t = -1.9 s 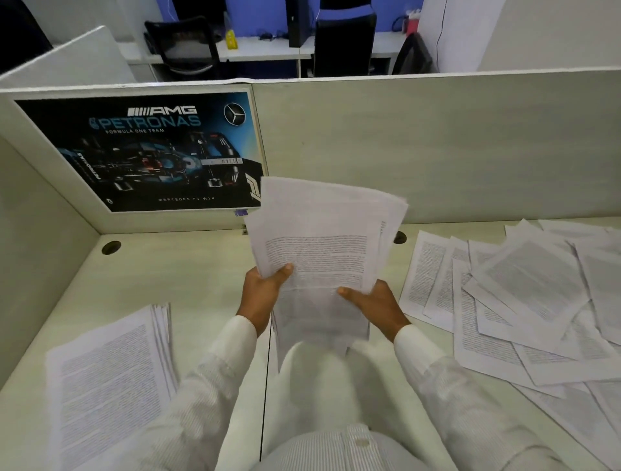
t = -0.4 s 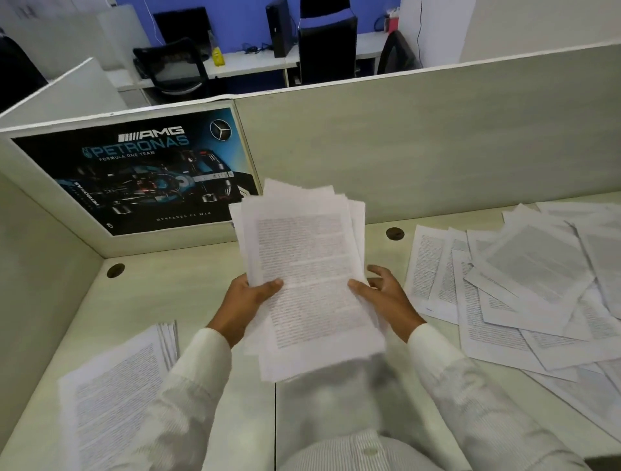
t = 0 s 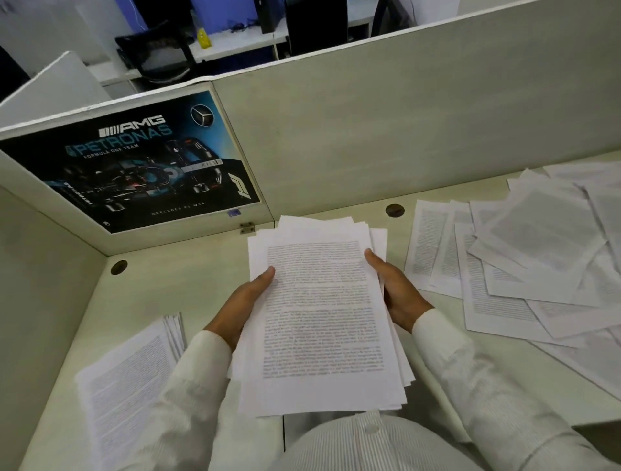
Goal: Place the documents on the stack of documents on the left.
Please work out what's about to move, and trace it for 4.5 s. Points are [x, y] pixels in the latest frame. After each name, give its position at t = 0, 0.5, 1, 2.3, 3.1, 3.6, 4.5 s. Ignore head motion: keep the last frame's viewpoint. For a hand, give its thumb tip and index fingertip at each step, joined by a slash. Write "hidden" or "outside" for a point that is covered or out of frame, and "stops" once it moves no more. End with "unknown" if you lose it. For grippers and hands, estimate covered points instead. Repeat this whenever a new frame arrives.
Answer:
sheaf of printed pages: [320, 316] [377, 321] [413, 305] [286, 248] [255, 349] [206, 388] [130, 417]
left hand: [275, 270]/[289, 275] [348, 288]/[353, 294] [392, 296]/[389, 284] [260, 254]/[257, 247] [212, 352]/[229, 345] [171, 414]/[171, 402] [115, 454]/outside
right hand: [362, 251]/[346, 258] [422, 252]/[405, 262] [453, 239]/[433, 243] [341, 276]/[352, 267] [293, 300]/[281, 320] [243, 359]/[237, 361] [184, 433]/[195, 396]

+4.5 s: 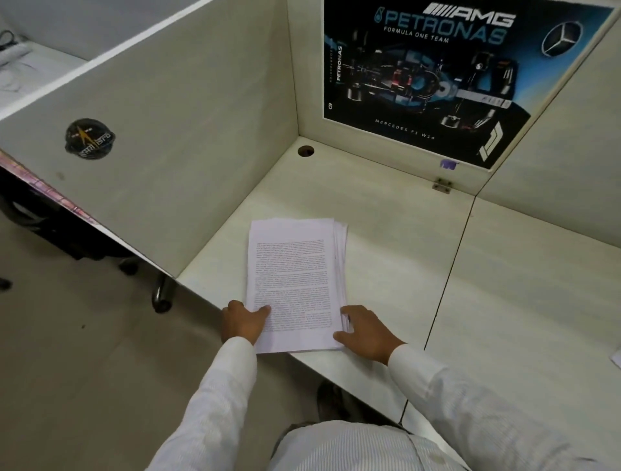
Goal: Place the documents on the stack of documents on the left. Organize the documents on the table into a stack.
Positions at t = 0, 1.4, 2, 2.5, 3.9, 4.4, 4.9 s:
thick stack of printed documents: [336, 282] [558, 145] outside [550, 291] [540, 354] stops
left hand: [271, 305]/[247, 308] [542, 135]/[524, 116] outside [554, 241]/[541, 233] outside outside outside
right hand: [332, 332]/[342, 306] outside outside outside outside outside outside

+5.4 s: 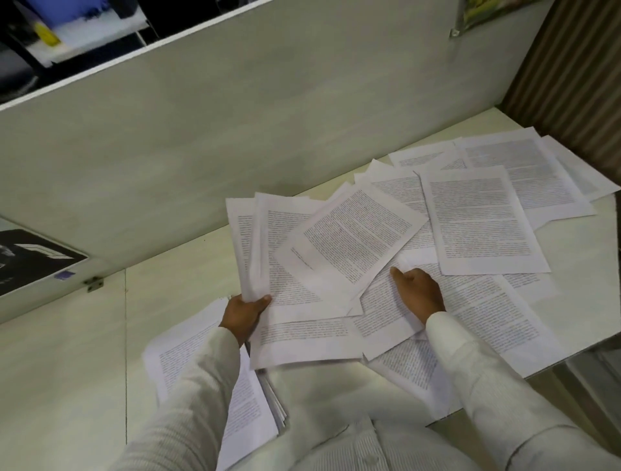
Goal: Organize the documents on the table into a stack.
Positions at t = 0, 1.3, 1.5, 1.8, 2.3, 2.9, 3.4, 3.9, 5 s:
bunch of printed sheets: [315, 272] [296, 309] [296, 316] [271, 303] [224, 354] [200, 303] [164, 258] [172, 278] [177, 407]
left hand: [271, 296]/[264, 296] [249, 308]/[258, 322] [273, 330]/[269, 341] [235, 331]/[234, 326] [177, 364]/[192, 348] [164, 314]/[171, 308] [118, 288]/[115, 273] [154, 304]/[149, 287] [135, 391]/[150, 378]
right hand: [392, 267]/[398, 290] [339, 315]/[340, 295] [331, 327]/[336, 310] [330, 306]/[340, 312] [258, 303]/[256, 293] [259, 297]/[260, 299] [260, 274]/[251, 275] [272, 280]/[262, 276] [205, 352]/[203, 349]

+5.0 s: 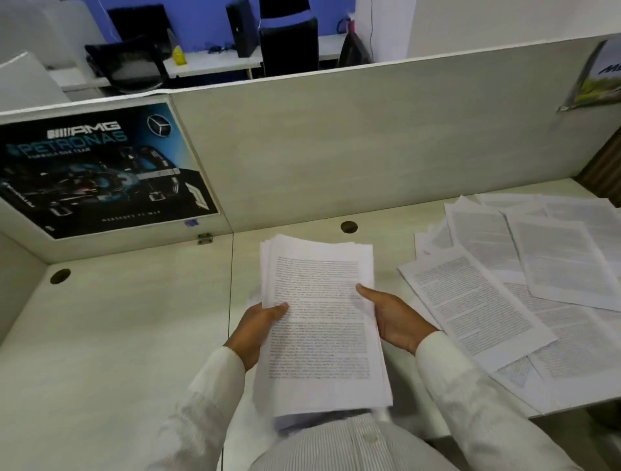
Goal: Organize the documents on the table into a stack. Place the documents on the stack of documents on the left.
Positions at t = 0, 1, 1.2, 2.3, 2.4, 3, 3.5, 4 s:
bunch of printed sheets: [475, 309] [475, 309] [475, 309] [452, 304] [451, 307] [446, 278] [436, 286] [405, 267]
left hand: [289, 305]/[293, 303] [354, 313]/[356, 314] [394, 312]/[397, 316] [442, 279]/[444, 296] [440, 279]/[442, 295] [434, 247]/[441, 266] [454, 287]/[437, 287] [415, 277]/[399, 277]
right hand: [355, 287]/[343, 289] [430, 338]/[445, 322] [452, 359]/[479, 332] [507, 325]/[497, 328] [513, 315]/[501, 313] [471, 308]/[462, 296] [532, 289]/[529, 287] [533, 292]/[526, 291]

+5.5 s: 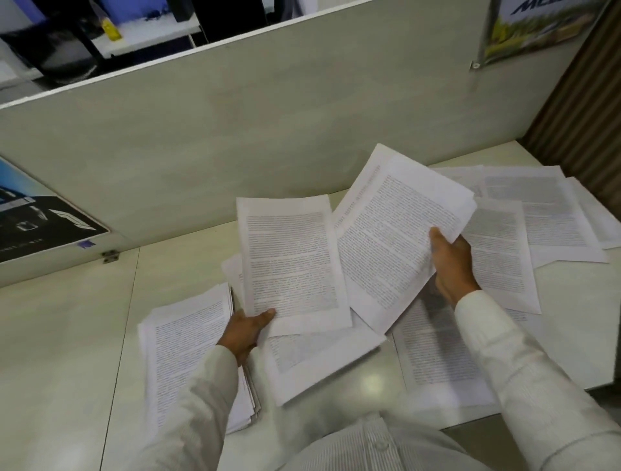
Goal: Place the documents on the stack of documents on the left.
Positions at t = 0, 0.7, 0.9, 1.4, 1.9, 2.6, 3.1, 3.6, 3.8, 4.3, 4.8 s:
bunch of printed sheets: [294, 282] [296, 298] [328, 299] [329, 308] [345, 326] [325, 312] [343, 323] [328, 300] [323, 314] [271, 189] [282, 212]
few printed sheets: [398, 233] [358, 276] hidden hidden hidden hidden hidden hidden hidden hidden hidden
left hand: [275, 310]/[271, 302] [287, 306]/[287, 296] [289, 305]/[296, 301] [292, 316]/[295, 308] [296, 333]/[294, 330] [288, 325]/[291, 317] [290, 329]/[296, 324] [295, 318]/[298, 304] [302, 293]/[299, 283] [245, 214]/[232, 200] [250, 230]/[242, 221]
right hand: [433, 228]/[433, 221] [394, 243]/[395, 235] [373, 254]/[380, 247] [375, 269]/[386, 271] [391, 295]/[387, 301] [291, 325]/[277, 323] [374, 303]/[391, 287] [359, 283]/[358, 273] [335, 285]/[335, 268] [379, 236]/[366, 243] [354, 241]/[326, 245]

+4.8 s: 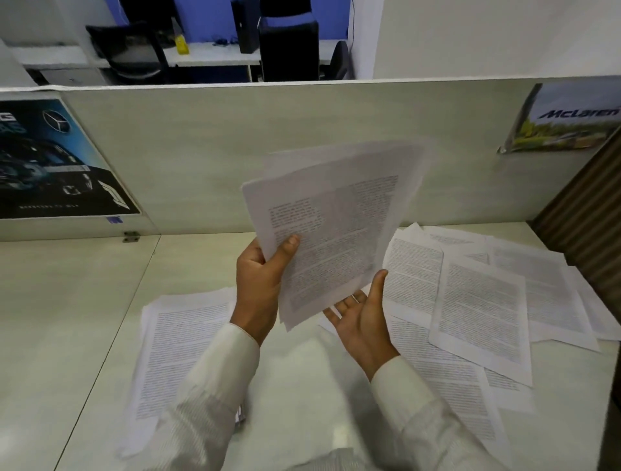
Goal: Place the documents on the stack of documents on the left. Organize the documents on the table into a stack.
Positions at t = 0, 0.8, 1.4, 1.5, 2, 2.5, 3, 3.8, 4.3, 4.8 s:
bunch of printed sheets: [330, 228] [213, 278] [175, 361] [175, 359] hidden hidden hidden hidden hidden hidden
printed sheet: hidden [359, 315] [359, 315] [359, 315] [359, 315] [359, 315] [359, 315] [362, 312] [362, 312] [377, 308]
left hand: [300, 236]/[294, 228] [196, 322]/[198, 309] [134, 373]/[137, 365] [127, 369]/[125, 362] [207, 343]/[209, 331] [306, 332]/[304, 322] [344, 319]/[328, 307] [351, 310]/[327, 299] [362, 310]/[336, 310] [363, 299]/[351, 303]
right hand: [378, 271]/[347, 270] [279, 320]/[290, 315] [224, 387]/[225, 387] [233, 389]/[237, 383] [308, 377]/[319, 370] [402, 351]/[416, 344] [370, 314]/[407, 298] [381, 313]/[403, 305] [384, 323]/[403, 310] [410, 309]/[418, 317]

